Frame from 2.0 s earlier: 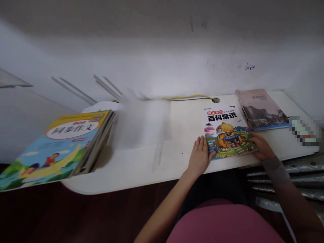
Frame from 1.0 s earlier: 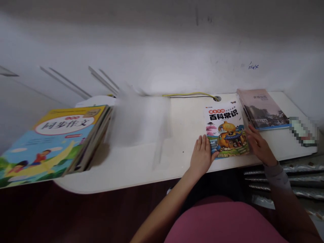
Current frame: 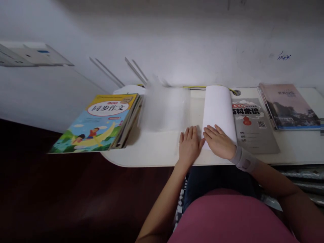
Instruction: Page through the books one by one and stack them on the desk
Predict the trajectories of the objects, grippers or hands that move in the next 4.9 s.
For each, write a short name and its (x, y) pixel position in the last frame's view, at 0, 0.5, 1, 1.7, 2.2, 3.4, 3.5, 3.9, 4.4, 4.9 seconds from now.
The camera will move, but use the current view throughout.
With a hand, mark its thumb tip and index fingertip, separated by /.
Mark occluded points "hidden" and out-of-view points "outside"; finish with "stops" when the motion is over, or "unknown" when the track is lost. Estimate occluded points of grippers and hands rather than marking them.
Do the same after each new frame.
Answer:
white encyclopedia book with pumpkin house picture: (238, 124) (237, 125) (238, 127) (238, 128) (237, 129) (231, 130) (231, 130) (230, 130) stops
left hand: (204, 138)/(196, 127) (206, 139)/(196, 128) (210, 141)/(199, 128) (211, 141)/(200, 127) (210, 143)/(201, 129) (232, 150)/(231, 137) (235, 151)/(233, 137) (233, 152)/(232, 137) (233, 154)/(230, 140) (235, 157)/(227, 139)
right hand: (208, 140)/(202, 134) (214, 103)/(217, 89) (211, 106)/(212, 98) (212, 109)/(214, 103) (210, 108)/(211, 102) (220, 118)/(219, 105) (219, 118)/(218, 105) (216, 119)/(216, 106) (213, 121)/(216, 106) (211, 124)/(213, 110)

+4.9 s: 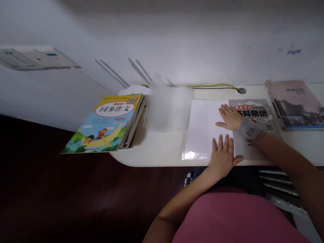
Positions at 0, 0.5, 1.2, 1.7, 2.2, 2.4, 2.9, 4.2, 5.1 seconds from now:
white encyclopedia book with pumpkin house picture: (233, 130) (232, 129) (230, 129) (230, 129) (230, 129) (230, 129) (229, 129) (255, 131) (251, 127)
clear plastic book cover: (230, 129) (229, 129) (228, 130) (228, 130) (228, 130) (228, 130) (226, 129) (255, 131) (251, 127)
left hand: (240, 158)/(232, 139) (179, 144)/(179, 133) (199, 157)/(188, 141) (198, 159)/(188, 142) (196, 158)/(188, 142) (195, 159)/(188, 144) (183, 146)/(182, 141) (257, 136)/(252, 119) (274, 81)/(265, 87)
right hand: (215, 124)/(217, 109) (202, 154)/(195, 138) (190, 149)/(181, 132) (189, 152)/(180, 136) (185, 127)/(182, 121) (186, 127)/(185, 115) (190, 108)/(186, 105) unknown

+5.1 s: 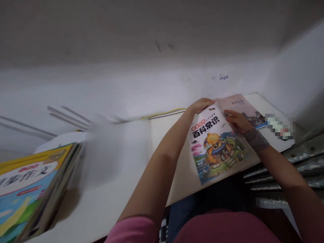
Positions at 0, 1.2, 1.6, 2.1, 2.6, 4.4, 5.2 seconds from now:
white encyclopedia book with pumpkin house picture: (215, 142) (215, 145) (215, 147) (213, 146) (213, 148) (240, 114) (238, 118)
clear plastic book cover: (215, 142) (215, 145) (215, 147) (213, 146) (213, 148) (240, 114) (238, 118)
left hand: (217, 101)/(213, 106) (219, 105)/(214, 111) (219, 110)/(216, 111) (225, 122)/(221, 115) (194, 147)/(192, 144) unknown
right hand: (225, 119)/(224, 112) (232, 138)/(230, 140) (245, 156)/(249, 165) (233, 156)/(230, 143) (229, 152)/(226, 142) (254, 115)/(255, 109) (200, 150)/(194, 145)

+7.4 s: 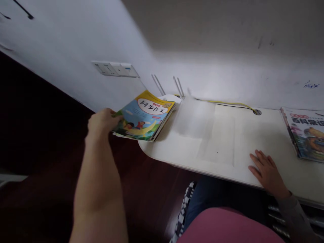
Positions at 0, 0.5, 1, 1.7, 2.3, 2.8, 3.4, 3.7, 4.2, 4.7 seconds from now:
yellow and blue composition book: (143, 116) (179, 97) (261, 139) (251, 134) (217, 136) (217, 135) (226, 135) (224, 136) (227, 136) (229, 137)
left hand: (124, 119)/(116, 119) (165, 125)/(157, 127) (235, 153)/(238, 148) (199, 142)/(197, 134) (194, 144)/(196, 136) (192, 142)/(196, 137) (255, 169)/(256, 151) (247, 167)/(247, 153) (256, 170)/(255, 156) (259, 171)/(258, 156)
right hand: (251, 167)/(250, 156) (238, 172)/(245, 151) (265, 161)/(268, 149) (253, 151)/(257, 138) (197, 159)/(201, 143) (206, 152)/(206, 154) (263, 158)/(259, 159) (256, 166)/(256, 153) (259, 167)/(261, 153) (261, 166)/(264, 152)

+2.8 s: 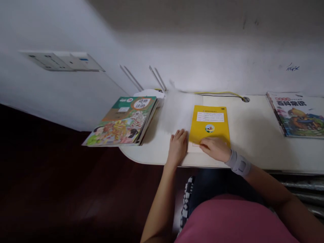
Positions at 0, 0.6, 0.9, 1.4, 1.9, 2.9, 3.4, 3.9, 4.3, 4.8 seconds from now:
yellow and blue composition book: (210, 127) (221, 126) (219, 127) (223, 127) (224, 128) (222, 129) (220, 131) (225, 129) stops
left hand: (184, 138)/(187, 132) (250, 154)/(249, 137) (242, 154)/(241, 140) (250, 154)/(248, 142) (253, 155)/(251, 142) (246, 114)/(245, 107) (241, 114)/(238, 110) (245, 119)/(244, 108) (239, 154)/(238, 136) (242, 155)/(240, 138)
right hand: (200, 147)/(201, 148) (256, 142)/(252, 145) (250, 151)/(248, 139) (253, 152)/(253, 139) (254, 150)/(256, 137) (253, 150)/(253, 138) (252, 150)/(252, 138) (253, 150)/(253, 138) (257, 145)/(256, 132) (256, 146)/(255, 134)

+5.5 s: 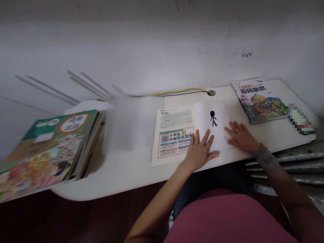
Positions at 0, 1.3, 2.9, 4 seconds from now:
yellow and blue composition book: (193, 132) (194, 128) (201, 129) (224, 117)
left hand: (219, 155)/(213, 137) (171, 146)/(161, 135) (161, 145)/(161, 138) (228, 142)/(222, 124)
right hand: (227, 141)/(225, 128) (193, 150)/(195, 133) (202, 148)/(203, 134) (228, 138)/(223, 133)

